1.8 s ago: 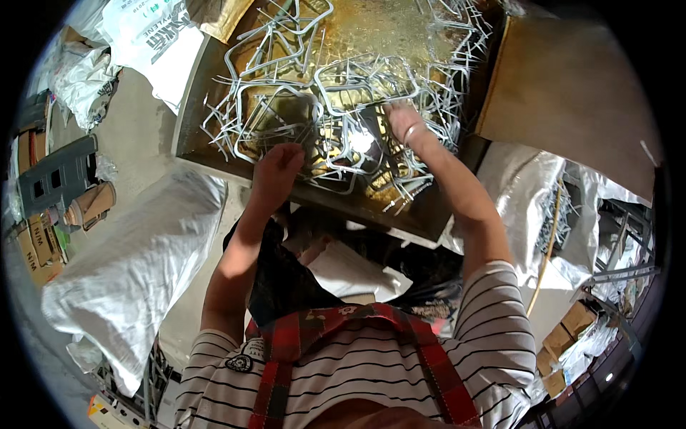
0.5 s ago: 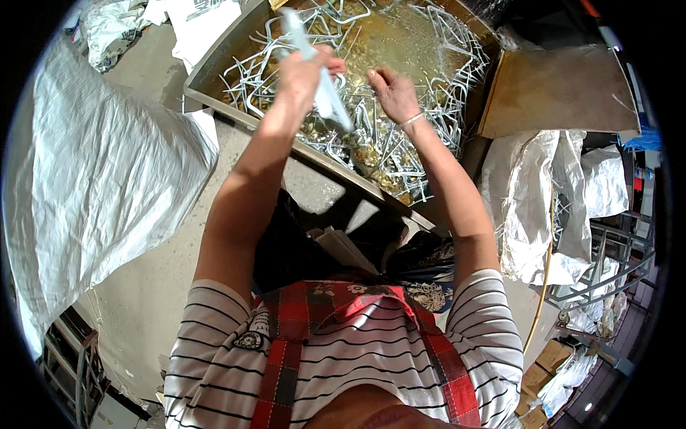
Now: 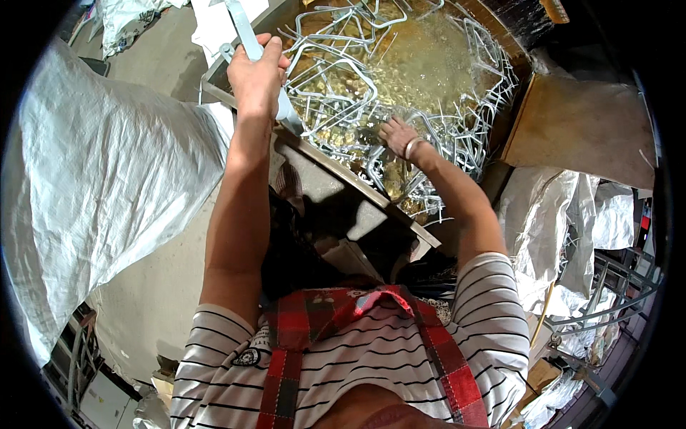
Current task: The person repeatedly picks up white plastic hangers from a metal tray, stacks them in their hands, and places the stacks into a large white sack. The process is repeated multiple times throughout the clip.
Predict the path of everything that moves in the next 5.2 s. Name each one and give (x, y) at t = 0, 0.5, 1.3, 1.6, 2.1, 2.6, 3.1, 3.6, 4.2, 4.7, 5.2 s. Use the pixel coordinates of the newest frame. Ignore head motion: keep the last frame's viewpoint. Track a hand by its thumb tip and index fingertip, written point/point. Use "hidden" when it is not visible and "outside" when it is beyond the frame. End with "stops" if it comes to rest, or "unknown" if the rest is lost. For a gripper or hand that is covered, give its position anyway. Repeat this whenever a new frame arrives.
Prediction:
stack of white plastic hangers: (255, 59) (268, 62) (371, 109) (325, 93) (261, 73) (272, 74) (363, 104) (380, 97) (389, 104) (322, 85) (333, 73)
left hand: (277, 39)/(272, 40) (291, 44)/(288, 43) (392, 80)/(392, 86) (312, 56)/(310, 54) (239, 41)/(231, 42) (286, 41)/(276, 38) (363, 49)/(360, 51) (360, 47)/(373, 59) (338, 48)/(353, 51) (311, 30)/(313, 37) (387, 72)/(389, 57)
right hand: (387, 139)/(382, 136) (342, 122)/(338, 119) (377, 119)/(398, 90) (377, 54)/(384, 38) (329, 101)/(331, 96) (369, 55)/(372, 50) (385, 111)/(399, 67) (432, 125)/(435, 106) (465, 132)/(463, 117) (532, 153)/(532, 153) (515, 134)/(513, 131)

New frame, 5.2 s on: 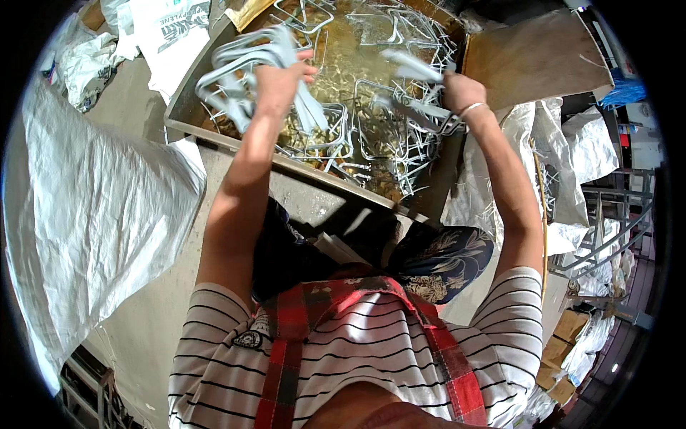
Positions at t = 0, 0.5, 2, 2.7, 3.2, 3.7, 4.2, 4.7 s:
stack of white plastic hangers: (263, 80) (333, 106) (340, 89) (328, 116) (322, 123) (292, 114) hidden (40, 329)
large white woven sack: (91, 214) (91, 214) (91, 214) (91, 214) (91, 214) (91, 214) (84, 215) (87, 269)
left hand: (307, 65)/(306, 53) (359, 99)/(356, 90) (354, 119)/(360, 111) (304, 53)/(333, 63) (304, 77)/(322, 72) (203, 125)/(236, 78) (23, 250)/(14, 231) (149, 401)/(123, 371)
right hand: (449, 87)/(448, 85) (371, 63)/(368, 44) (380, 64)/(373, 66) (354, 184)/(346, 151) (370, 119)/(386, 95) (334, 108)/(333, 104) unknown

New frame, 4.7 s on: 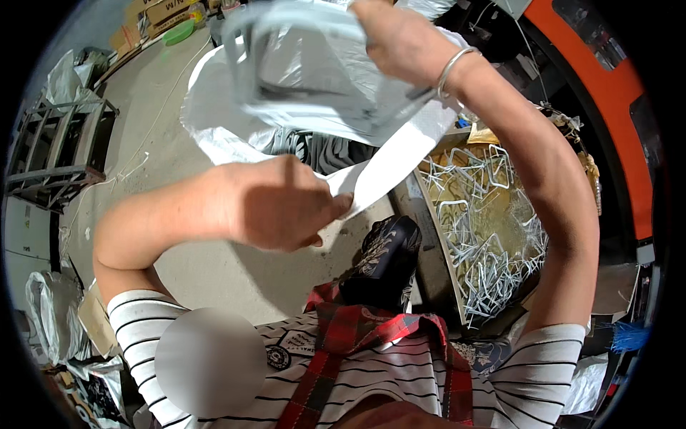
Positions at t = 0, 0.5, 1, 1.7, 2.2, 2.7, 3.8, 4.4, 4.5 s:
stack of white plastic hangers: (316, 70) (310, 133) (323, 118) hidden hidden hidden hidden hidden hidden
stack of white plastic hangers: hidden hidden hidden hidden (445, 230) (460, 229) (495, 224) stops
large white woven sack: (311, 123) (320, 116) (316, 101) (346, 118) stops
left hand: (313, 234)/(343, 196) (322, 230)/(343, 212) (359, 158)/(351, 143) (513, 201)/(520, 179) (494, 178)/(490, 170) (483, 170)/(479, 166) (498, 217)/(488, 177) (493, 189)/(481, 182) (488, 180)/(483, 185)
right hand: (381, 32)/(370, 17) (338, 125)/(341, 119) (312, 92)/(324, 113) (508, 224)/(507, 224) (466, 237)/(466, 234) (481, 232)/(481, 230) (517, 227)/(511, 228) (527, 224)/(515, 232) (513, 229)/(508, 228)

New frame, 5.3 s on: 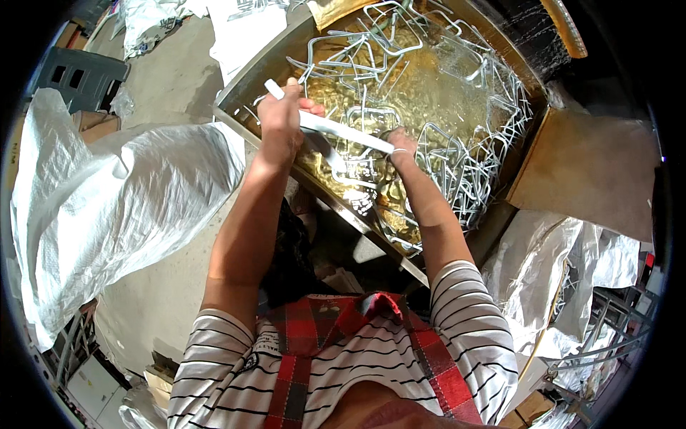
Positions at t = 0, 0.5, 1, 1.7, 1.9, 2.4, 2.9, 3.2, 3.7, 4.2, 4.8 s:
stack of white plastic hangers: (327, 131) (343, 141) (319, 114) (346, 115) (340, 125) (314, 116) (322, 117) (333, 127) (375, 131) (412, 113) (382, 119)
left hand: (296, 80)/(300, 92) (354, 96)/(350, 109) (292, 106)/(302, 109) (336, 78)/(338, 95) (333, 101)/(331, 95) (327, 91)/(318, 93) (359, 105)/(333, 99) (366, 114)/(350, 110) (391, 101)/(386, 94) (383, 93)/(392, 99) (415, 118)/(411, 111)
right hand: (386, 144)/(399, 133) (350, 140)/(355, 114) (364, 67)/(364, 64) (367, 131)/(367, 129) (359, 156)/(361, 153) (393, 115)/(405, 118) (383, 114)/(397, 115) (374, 112)/(380, 115) (473, 104)/(454, 94) (438, 158)/(435, 159) (480, 163)/(487, 138)

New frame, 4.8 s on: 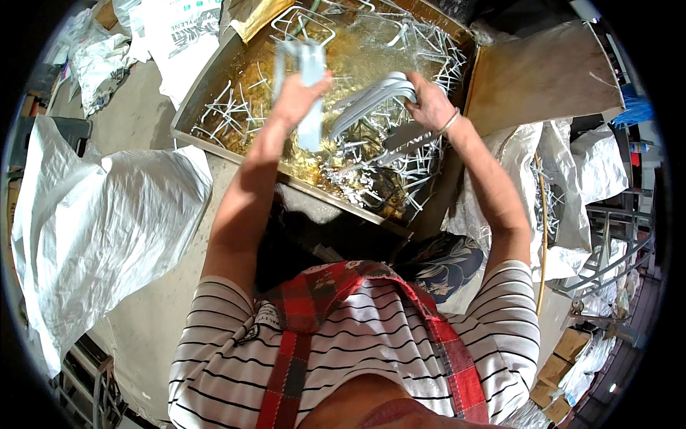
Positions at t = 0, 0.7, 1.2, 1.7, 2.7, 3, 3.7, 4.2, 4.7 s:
stack of white plastic hangers: (304, 91) (316, 88) (321, 95) (276, 68) (311, 116) (288, 112) (275, 144) hidden (56, 272)
left hand: (330, 81)/(328, 78) (297, 62)/(300, 63) (281, 62)/(288, 67) (314, 81)/(297, 73) (296, 66)/(312, 67) (310, 78)/(313, 75) (235, 122)/(265, 84) unknown
right hand: (406, 101)/(404, 78) (357, 137)/(369, 110) (313, 130)/(325, 79) (359, 81)/(365, 75) (333, 189)/(328, 167) (358, 132)/(360, 107) (339, 102)/(340, 80) unknown

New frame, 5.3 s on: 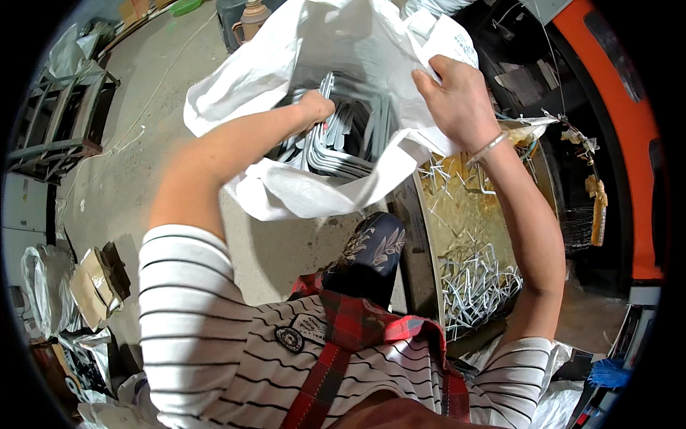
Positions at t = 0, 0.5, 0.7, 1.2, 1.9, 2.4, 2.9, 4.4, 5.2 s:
stack of white plastic hangers: (341, 129) (284, 125) hidden hidden hidden hidden hidden hidden hidden
stack of white plastic hangers: hidden hidden hidden hidden (467, 275) (461, 268) (481, 259) (479, 250) (500, 211)
large white woven sack: (322, 118) (352, 121) stops
left hand: (327, 109)/(324, 111) (332, 100)/(324, 88) (352, 74)/(334, 65) (492, 262)/(495, 256) (498, 226)/(496, 233) (501, 233)/(498, 239) (497, 250)/(485, 249) (504, 234)/(500, 242) (509, 233)/(506, 230)
right hand: (420, 73)/(431, 79) (537, 92)/(530, 100) (563, 179)/(561, 187) (504, 282)/(505, 282) (480, 284)/(479, 286) (472, 274)/(473, 276) (485, 256)/(484, 262) (502, 247)/(498, 244) (518, 287)/(522, 285)

